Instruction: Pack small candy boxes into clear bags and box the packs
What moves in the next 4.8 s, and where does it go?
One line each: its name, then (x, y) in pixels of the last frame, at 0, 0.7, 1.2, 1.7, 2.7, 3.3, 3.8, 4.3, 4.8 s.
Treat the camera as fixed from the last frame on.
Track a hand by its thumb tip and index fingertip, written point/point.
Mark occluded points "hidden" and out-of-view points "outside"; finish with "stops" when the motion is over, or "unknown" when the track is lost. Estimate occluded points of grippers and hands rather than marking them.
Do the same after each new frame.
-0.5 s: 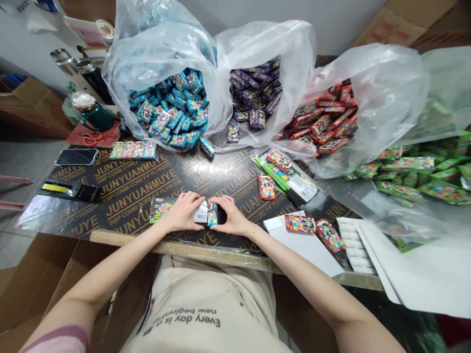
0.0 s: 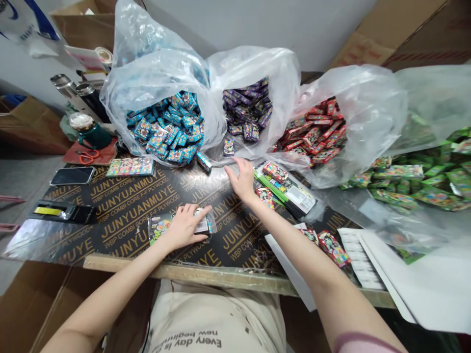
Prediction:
purple candy box: (229, 146) (233, 215) (225, 224) (219, 235) hidden hidden hidden hidden hidden
red candy box: (265, 197) (265, 197) (265, 197) (265, 197) (259, 199) (223, 228) (227, 221) (228, 224) (219, 225)
left hand: (205, 236)/(209, 209) (203, 241)/(210, 225) (204, 239)/(209, 211) (207, 246)/(207, 206) (220, 237)/(214, 204) (220, 220)/(220, 218) (202, 241)/(204, 203) stops
right hand: (225, 170)/(229, 160) (236, 208)/(228, 199) (220, 234)/(223, 203) (217, 250)/(210, 217) (256, 206)/(263, 191) (227, 243)/(226, 212) (226, 236)/(224, 208) (223, 241)/(226, 212) (217, 236)/(219, 236)

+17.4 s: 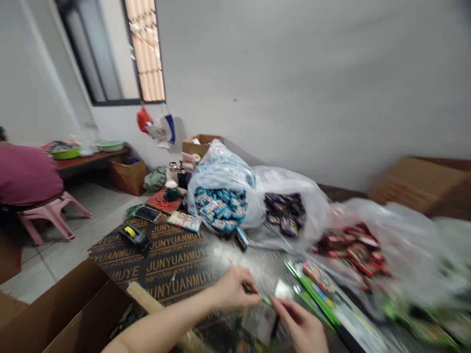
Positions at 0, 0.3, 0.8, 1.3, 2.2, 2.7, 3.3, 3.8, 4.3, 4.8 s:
clear bag with green printed header: (258, 322) (275, 332) (281, 348) (276, 352) (254, 339) (247, 316) (241, 307) (285, 345) (288, 344) (292, 345)
left hand: (261, 299)/(260, 296) (262, 304)/(261, 307) (261, 307)/(263, 314) (258, 311)/(256, 316) (255, 311)/(251, 309) (235, 292)/(236, 275) (247, 323)/(256, 309) (269, 313)/(272, 305) (285, 329)/(289, 329) (281, 331)/(288, 335)
right hand: (274, 304)/(270, 301) (273, 319)/(266, 306) outside outside (259, 305)/(259, 286) (330, 336)/(331, 329) outside (288, 318)/(293, 300) (300, 333)/(302, 321) (308, 343)/(303, 332)

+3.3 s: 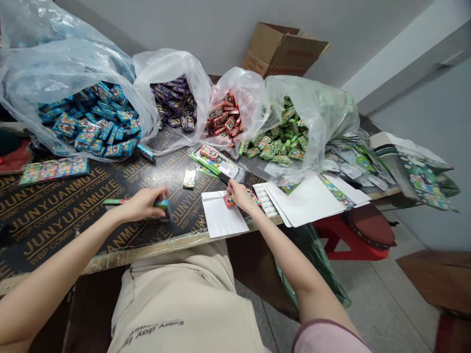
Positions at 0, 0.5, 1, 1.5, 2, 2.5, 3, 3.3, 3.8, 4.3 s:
clear bag with green printed header: (138, 209) (162, 213) (160, 212) (161, 211) (156, 216) (156, 212) (141, 200) (67, 202) (52, 165) (39, 162)
clear bag with green printed header: hidden hidden hidden hidden hidden hidden (216, 160) (221, 164) (215, 165) (146, 175)
left hand: (163, 212)/(168, 198) (171, 195)/(172, 188) (181, 197)/(185, 194) (179, 200)/(184, 199) (177, 199)/(176, 203) (181, 197)/(176, 203) (141, 211)/(142, 200) (82, 208)/(90, 195) (74, 172)/(74, 161) (154, 183)/(157, 171)
right hand: (231, 189)/(230, 191) (183, 188)/(186, 174) (192, 192)/(193, 184) (195, 194)/(192, 190) (174, 197)/(184, 196) (173, 195)/(184, 193) (204, 178)/(206, 175) (228, 179)/(234, 168) (225, 175)/(224, 176) (171, 205)/(163, 197)

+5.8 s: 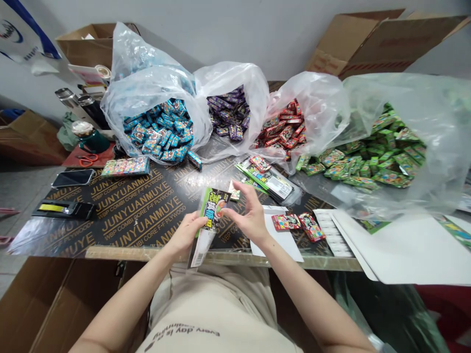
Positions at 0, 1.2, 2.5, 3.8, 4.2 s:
clear bag with green printed header: (208, 225) (222, 223) (223, 230) (194, 215) (182, 218)
left hand: (210, 219)/(215, 219) (211, 197)/(220, 198) (214, 210)/(216, 212) (189, 183)/(191, 171) (184, 235)/(190, 209)

